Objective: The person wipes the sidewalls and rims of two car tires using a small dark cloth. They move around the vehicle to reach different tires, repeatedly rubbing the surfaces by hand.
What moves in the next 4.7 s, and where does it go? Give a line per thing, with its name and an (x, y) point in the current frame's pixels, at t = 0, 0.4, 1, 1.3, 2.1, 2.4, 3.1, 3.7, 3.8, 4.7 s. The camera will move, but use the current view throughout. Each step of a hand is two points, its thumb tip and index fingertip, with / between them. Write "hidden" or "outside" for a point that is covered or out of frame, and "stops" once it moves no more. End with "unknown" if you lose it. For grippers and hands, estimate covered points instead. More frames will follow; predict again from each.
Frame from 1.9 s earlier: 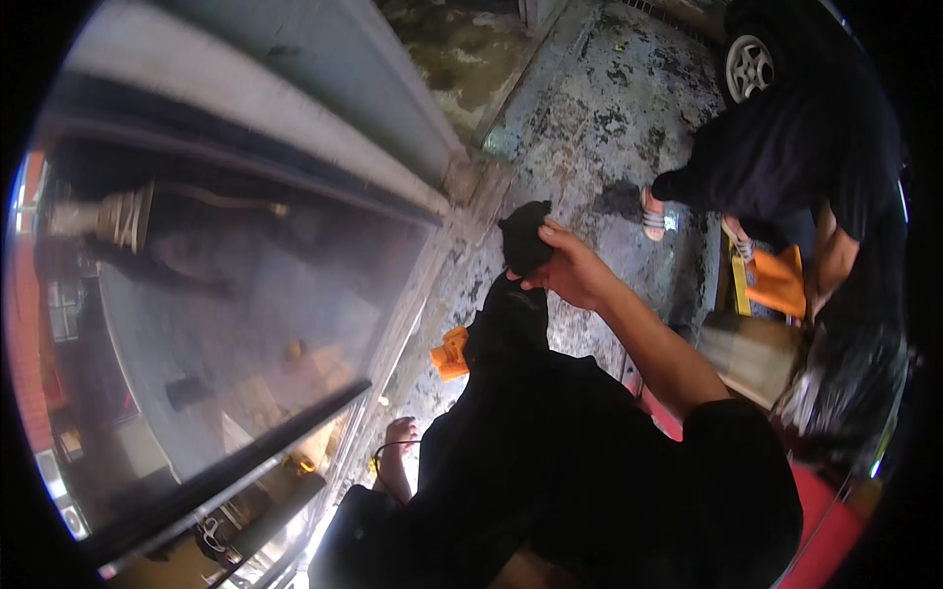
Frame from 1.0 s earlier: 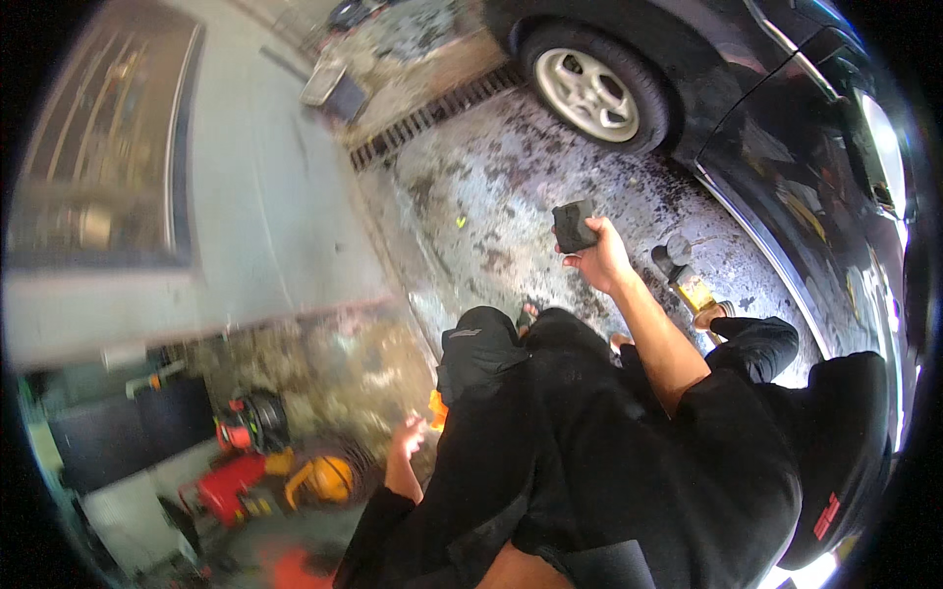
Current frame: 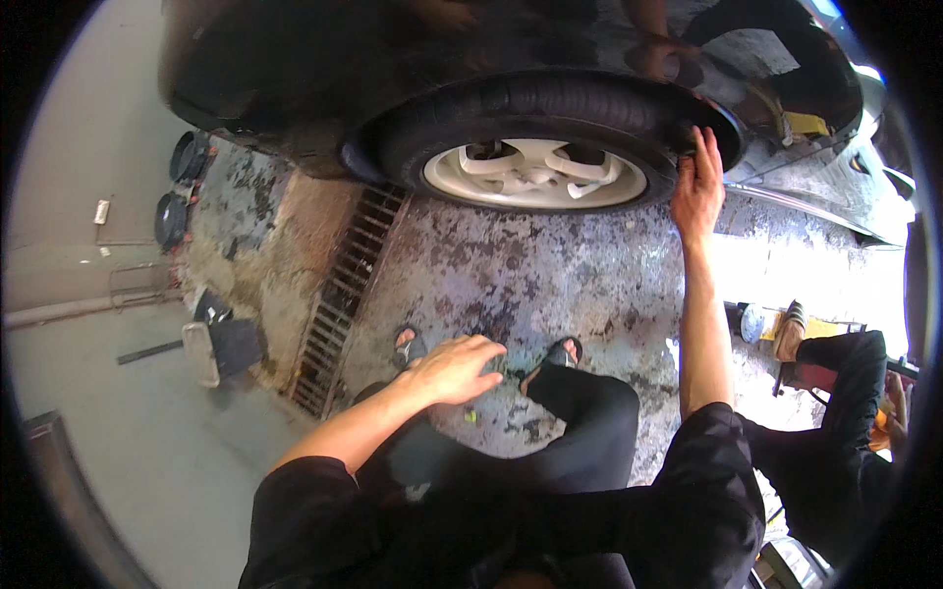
small dark cloth pad: (687, 144) hidden hidden hidden (667, 114) (659, 191) (613, 206) (544, 212) (521, 212) hidden
left hand: (495, 378)/(497, 349) (505, 314)/(516, 292) (486, 309)/(496, 293) (493, 297)/(503, 281) (530, 296)/(536, 276) (525, 300)/(527, 282) (520, 311)/(524, 290) (449, 349)/(462, 320) (437, 357)/(451, 328) (357, 305)/(356, 288)
right hand: (685, 156)/(693, 126) (466, 99)/(464, 84) (625, 76)/(634, 56) (468, 83)/(466, 67) (667, 137)/(673, 121) (661, 190)/(664, 179) (612, 205)/(609, 202) (535, 211)/(537, 214) (508, 215)/(519, 217) (449, 101)/(430, 84)

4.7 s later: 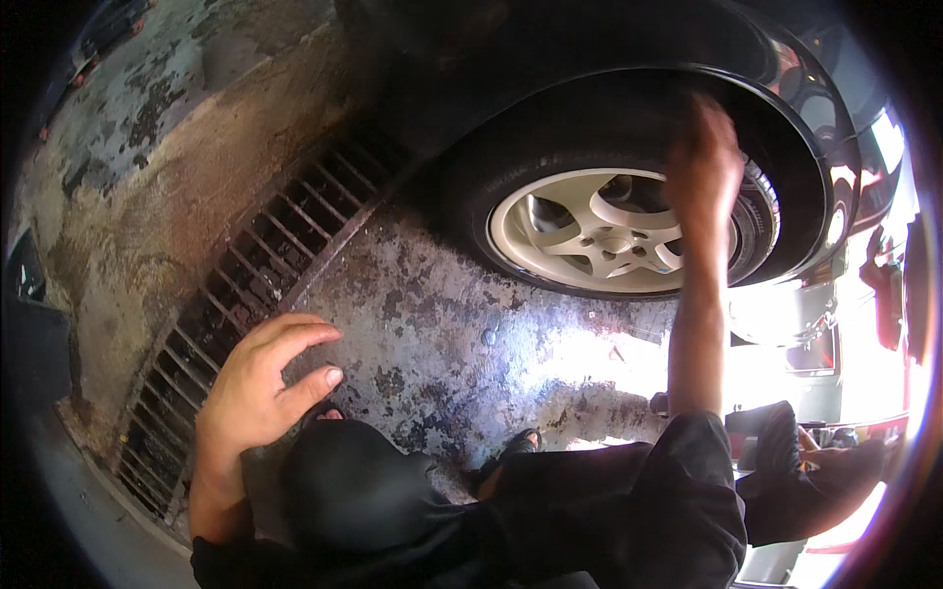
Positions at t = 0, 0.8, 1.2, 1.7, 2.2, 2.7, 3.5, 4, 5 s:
small dark cloth pad: hidden hidden hidden hidden (454, 255) (434, 239) (670, 293) (760, 246) (743, 272)
left hand: (335, 379)/(329, 336) (321, 398)/(318, 366) (322, 407)/(318, 381) (315, 419)/(311, 401) (278, 442)/(269, 422) (318, 419)/(312, 393) (477, 368)/(484, 334) (540, 440)/(544, 409) (763, 295)/(762, 254)
right hand: (685, 127)/(684, 97) (539, 156)/(513, 129) (556, 160)/(520, 139) (463, 197)/(458, 187) (462, 272)/(463, 269) (443, 231)/(432, 218) (667, 289)/(665, 291) (744, 257)/(755, 256) (710, 281)/(750, 280)

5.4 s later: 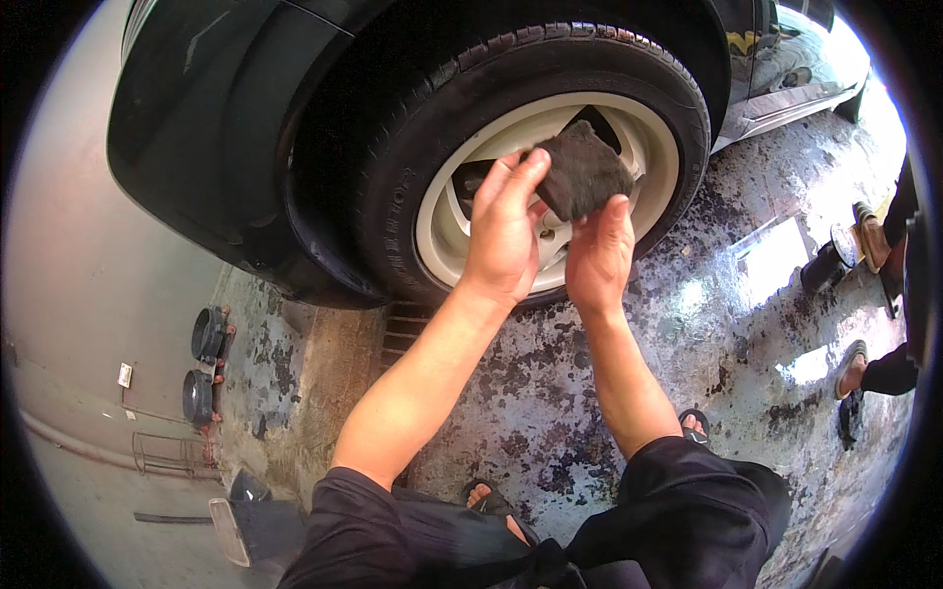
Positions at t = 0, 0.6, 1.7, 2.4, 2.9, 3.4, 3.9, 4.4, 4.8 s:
small dark cloth pad: (582, 171) (487, 54) (715, 159) (684, 225) (588, 292) (568, 295) (520, 305) (491, 308) (449, 305)
left hand: (529, 154)/(547, 145) (476, 257)/(474, 233) (557, 421)/(564, 387) (510, 447)/(521, 410) (489, 473)/(500, 431) (473, 492)/(482, 446) (470, 504)/(481, 457) (471, 509)/(483, 459) (455, 494)/(464, 445)
right hand: (609, 187)/(606, 147) (504, 77)/(507, 25) (711, 146)/(718, 138) (680, 221)/(690, 218) (582, 291)/(591, 291) (563, 299)/(573, 295) (516, 305)/(531, 300) (480, 309)/(497, 304) (457, 319)/(447, 309)

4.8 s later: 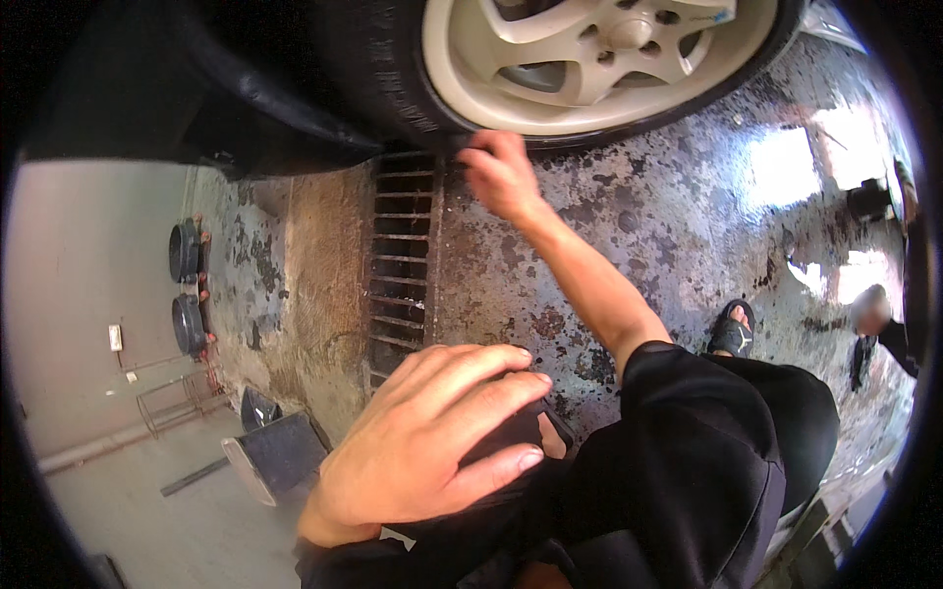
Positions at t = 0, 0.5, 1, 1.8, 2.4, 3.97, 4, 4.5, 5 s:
small dark cloth pad: (463, 149) (405, 123) (414, 131) (407, 99) (400, 59) (407, 130) (418, 153) (399, 121) (359, 73)
left hand: (527, 457)/(538, 381) (530, 462)/(540, 389) (528, 466)/(533, 395) (456, 357)/(448, 333) (462, 374)/(455, 352) (438, 367)/(427, 341) (434, 367)/(423, 341) (415, 346)/(402, 315) (432, 335)/(419, 293)
right hand: (473, 167)/(461, 154) (433, 155)/(413, 147) (448, 162)/(426, 156) (449, 84)/(426, 95) (418, 47)/(389, 65) (414, 131)/(393, 119) (420, 141)/(401, 130) (402, 126)/(379, 121) (393, 59)/(353, 52)

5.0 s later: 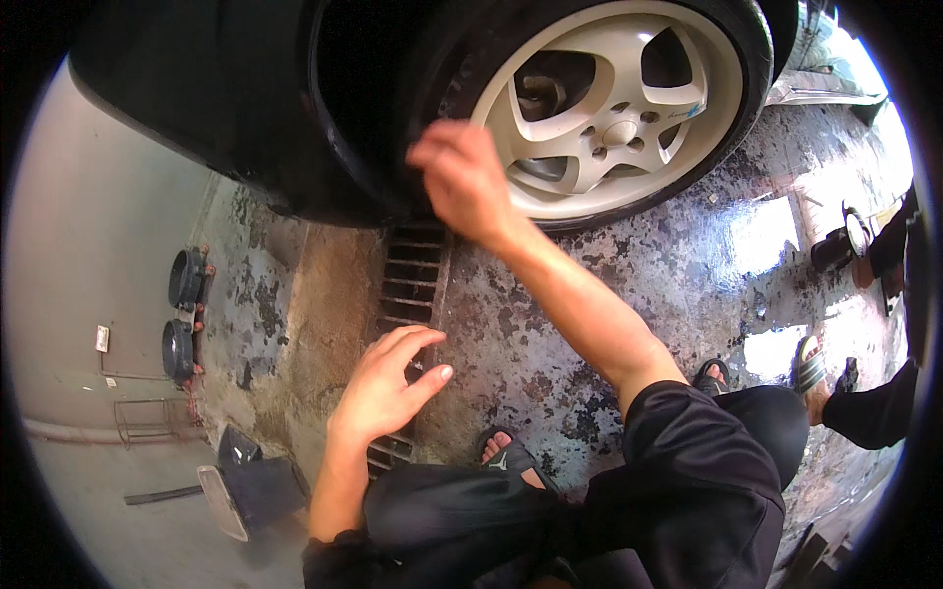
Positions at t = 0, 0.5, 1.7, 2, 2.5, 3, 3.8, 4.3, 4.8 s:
small dark cloth pad: (418, 149) (444, 124) (409, 73) outside outside outside (452, 53) outside outside
left hand: (444, 375)/(435, 339) (457, 375)/(450, 329) (514, 297)/(504, 259) (504, 304)/(495, 272) (501, 329)/(494, 304) (508, 330)/(498, 306) (505, 310)/(500, 288) (570, 302)/(562, 277) (598, 297)/(591, 276)
right hand: (443, 142)/(420, 132) (457, 140)/(443, 119) (467, 72)/(434, 50) outside outside (611, 16)/outside (494, 96)/(478, 58) (619, 15)/outside (631, 5)/outside

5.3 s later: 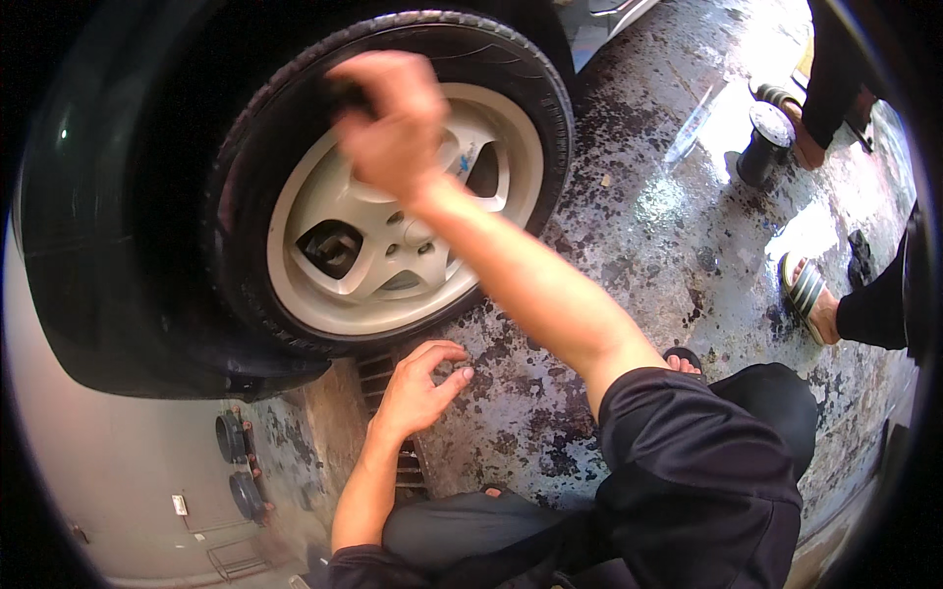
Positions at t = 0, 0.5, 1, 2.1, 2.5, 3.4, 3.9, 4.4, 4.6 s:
small dark cloth pad: (345, 97) (510, 35) (555, 144) (585, 201) (542, 260) (362, 374) (331, 305) (316, 214) (329, 195)
left hand: (470, 372)/(462, 355) (480, 359)/(471, 344) (495, 355)/(488, 339) (439, 433)/(436, 412) (432, 445)/(431, 422) (427, 471)/(424, 446) stops
right hand: (363, 100)/(356, 71) (502, 54)/(502, 23) (549, 151)/(541, 135) (564, 206)/(585, 200) (531, 262)/(543, 251) (369, 378)/(370, 356) (337, 326)/(332, 293) (308, 219)/(338, 181) (323, 181)/(328, 174)

